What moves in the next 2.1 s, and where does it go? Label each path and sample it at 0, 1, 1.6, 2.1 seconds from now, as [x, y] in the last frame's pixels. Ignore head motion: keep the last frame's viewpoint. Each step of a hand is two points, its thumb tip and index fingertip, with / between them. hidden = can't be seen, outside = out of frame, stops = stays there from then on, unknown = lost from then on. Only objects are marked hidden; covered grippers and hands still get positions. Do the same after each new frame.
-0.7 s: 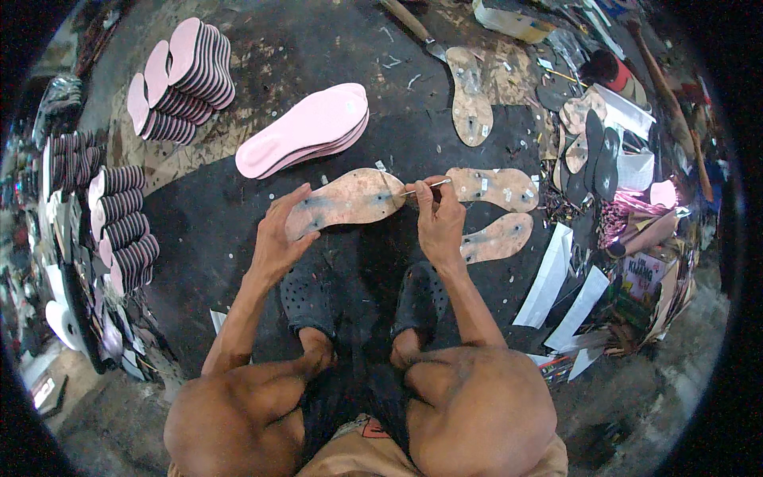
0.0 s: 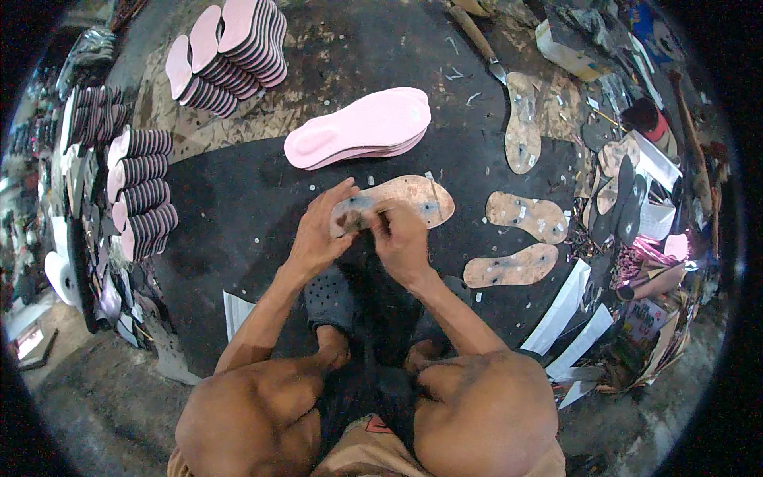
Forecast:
tan sole-shaped template: [392, 200] [386, 203] [387, 198] [367, 130]
thin metal marking tool: [374, 212] [464, 206] [364, 201] [475, 194]
left hand: [351, 234]/[350, 180] [350, 235]/[353, 187] [348, 229]/[348, 180] [322, 171]/[320, 124]
right hand: [363, 216]/[368, 212] [453, 204]/[456, 206] [357, 201]/[364, 199] [480, 190]/[476, 190]

